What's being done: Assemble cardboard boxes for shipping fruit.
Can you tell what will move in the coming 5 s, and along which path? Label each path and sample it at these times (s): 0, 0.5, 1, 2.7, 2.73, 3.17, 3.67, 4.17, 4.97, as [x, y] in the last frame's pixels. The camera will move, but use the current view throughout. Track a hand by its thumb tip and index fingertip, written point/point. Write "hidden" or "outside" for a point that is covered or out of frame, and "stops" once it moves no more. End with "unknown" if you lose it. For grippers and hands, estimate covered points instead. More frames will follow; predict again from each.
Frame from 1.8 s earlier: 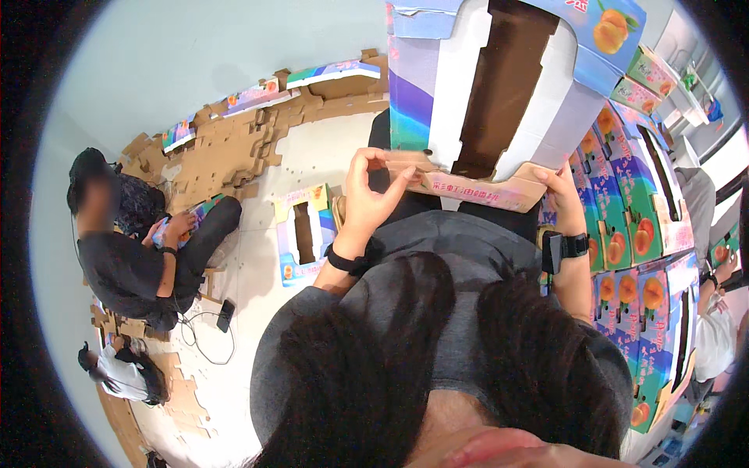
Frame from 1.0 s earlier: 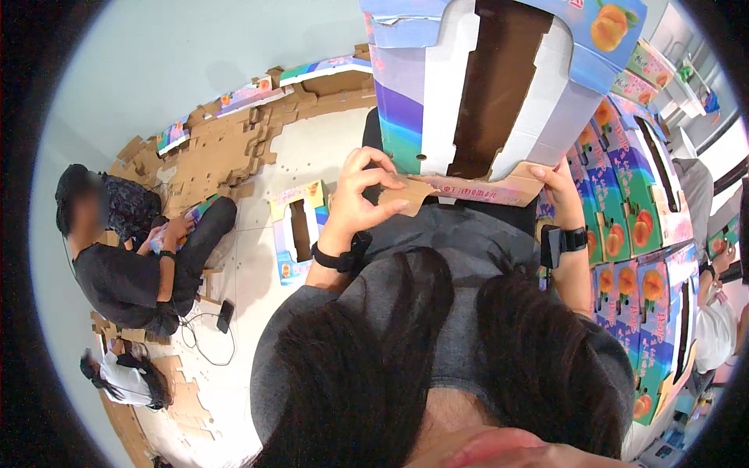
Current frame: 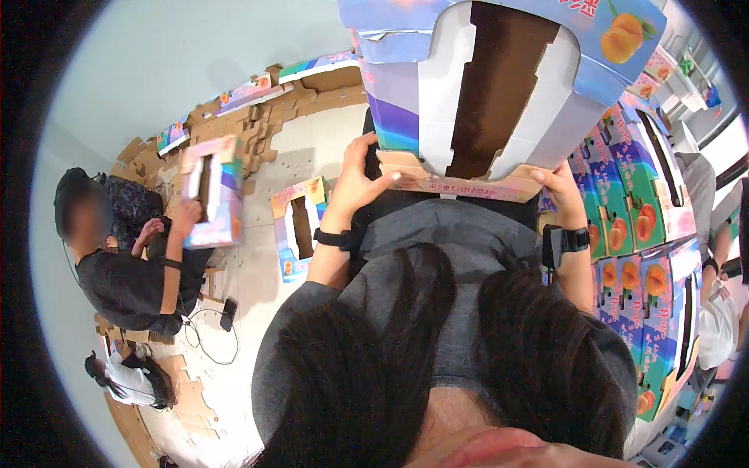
colorful peach-print cardboard box: [494, 94] [490, 88] [487, 82] [487, 84] [486, 84] [485, 80] [487, 78] [491, 77] [488, 66]
left hand: [396, 173]/[378, 139] [405, 159]/[375, 123] [408, 155]/[373, 127] [399, 170]/[386, 133] [400, 169]/[385, 130] [430, 164]/[384, 118] [432, 156]/[385, 116] [438, 163]/[386, 117] [422, 171]/[387, 112]
right hand: [533, 171]/[535, 137] [535, 158]/[535, 130] [534, 151]/[536, 121] [537, 150]/[537, 122] stops

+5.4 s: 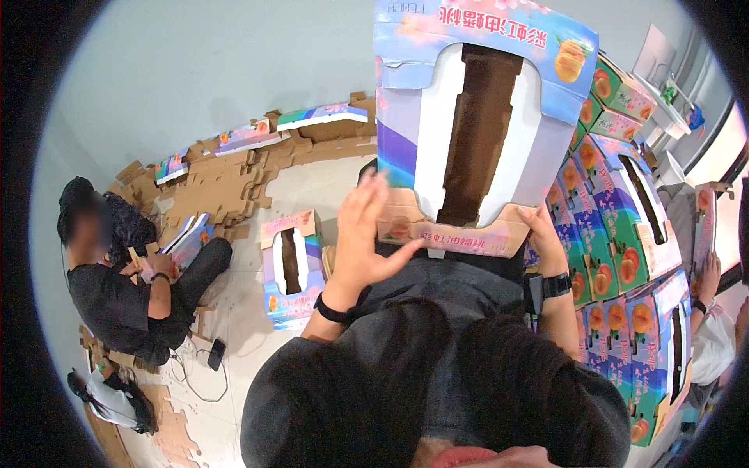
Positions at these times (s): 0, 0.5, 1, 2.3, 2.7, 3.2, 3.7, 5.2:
colorful peach-print cardboard box: [477, 131] [470, 131] [475, 136] [472, 141] [468, 136] [469, 141] [459, 139] [463, 158]
left hand: [417, 243]/[391, 183] [426, 237]/[368, 183] [381, 179]/[352, 148] [414, 260]/[357, 174] [402, 271]/[356, 174] [415, 259]/[358, 171] [404, 236]/[353, 180] [410, 250]/[370, 195]
right hand: [519, 208]/[523, 180] [515, 217]/[519, 184] [513, 223]/[520, 188] [513, 222]/[516, 188] [521, 208]/[517, 184] [519, 211]/[520, 181] [517, 209]/[516, 182] [590, 163]/[578, 131]

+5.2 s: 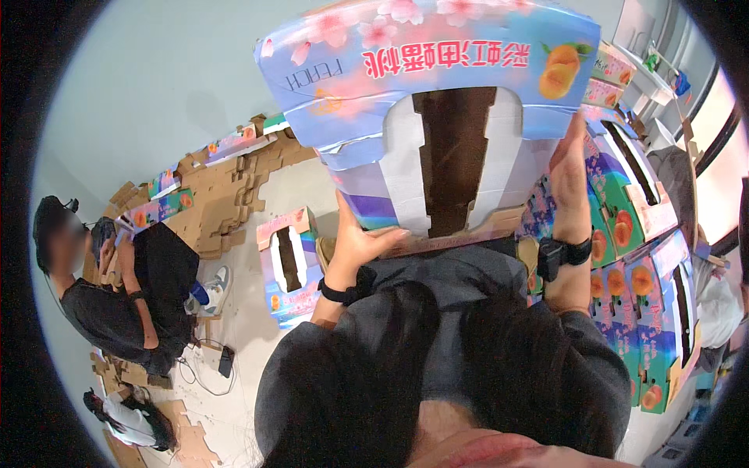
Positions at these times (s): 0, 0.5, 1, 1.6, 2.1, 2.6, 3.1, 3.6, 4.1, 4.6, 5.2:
colorful peach-print cardboard box: [439, 135] [439, 139] [443, 139] [429, 142] [418, 140] [330, 147] [338, 132] [436, 152] [433, 154] [437, 160] [435, 160]
left hand: [399, 231]/[354, 183] [355, 213]/[273, 155] [373, 205]/[360, 158] [355, 219]/[351, 171] [373, 211]/[352, 178] [270, 226]/[245, 188] [254, 222]/[251, 189] [231, 222]/[241, 168] [378, 181]/[334, 122] [382, 181]/[366, 141] [382, 165]/[367, 131]
right hand: [565, 123]/[551, 95] [549, 127]/[537, 98] [567, 166]/[551, 122] [550, 164]/[534, 112] [529, 132]/[543, 99] [427, 175]/[496, 126] [505, 144]/[573, 102] [547, 156]/[590, 114] [509, 173]/[562, 113] [515, 155]/[538, 127] [497, 155]/[540, 123]

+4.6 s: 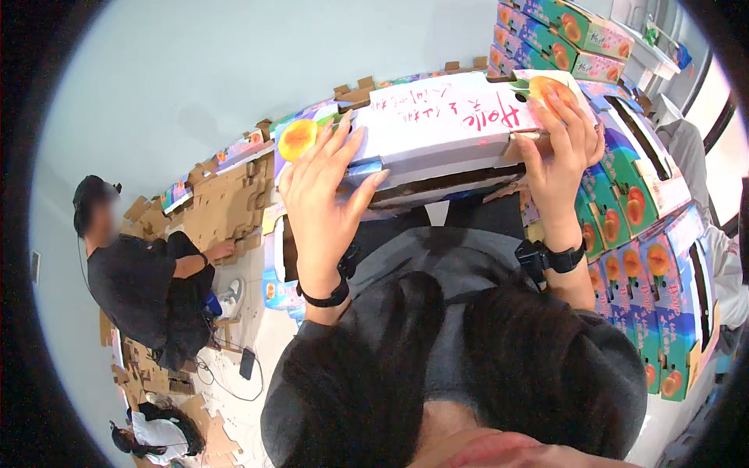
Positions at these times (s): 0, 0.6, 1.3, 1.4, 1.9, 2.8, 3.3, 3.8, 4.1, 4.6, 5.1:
colorful peach-print cardboard box: [433, 146] [431, 147] [421, 142] [422, 136] [417, 119] [409, 115] [415, 113] [424, 112] [424, 112] [419, 115] [425, 118]
left hand: [379, 172]/[360, 133] [378, 155]/[360, 123] [417, 210]/[412, 149] [422, 224]/[417, 157] [423, 187]/[417, 130] [424, 176]/[411, 121] [435, 177]/[387, 105] [429, 185]/[413, 126] [427, 181]/[410, 125] [423, 184]/[406, 128] [384, 199]/[341, 150]
right hand: [514, 136]/[535, 105] [495, 138]/[536, 100] [458, 47]/[487, 38] [455, 64]/[481, 60] [508, 166]/[485, 110] [483, 156]/[471, 112] [485, 164]/[483, 110] [479, 168]/[488, 123] [475, 166]/[484, 120] [467, 178]/[464, 117] [465, 185]/[466, 131]

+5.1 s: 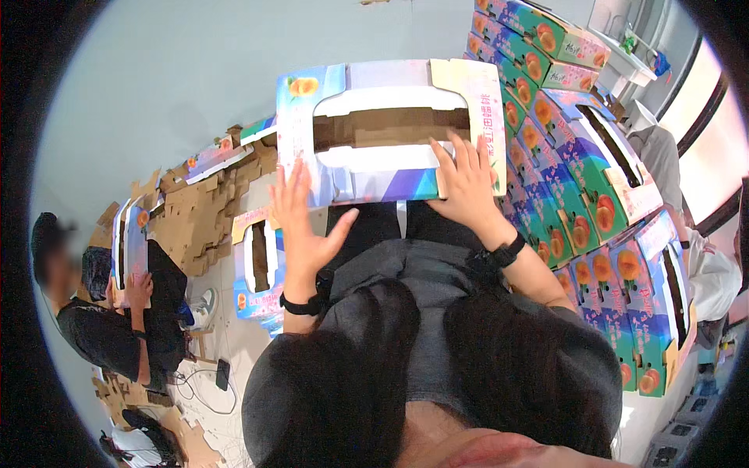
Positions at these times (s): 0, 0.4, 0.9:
colorful peach-print cardboard box: [391, 129] [396, 126] [400, 144]
left hand: [350, 211]/[305, 163] [325, 200]/[293, 166] [359, 213]/[317, 164]
right hand: [431, 195]/[432, 141] [433, 189]/[438, 135] [444, 204]/[446, 164]

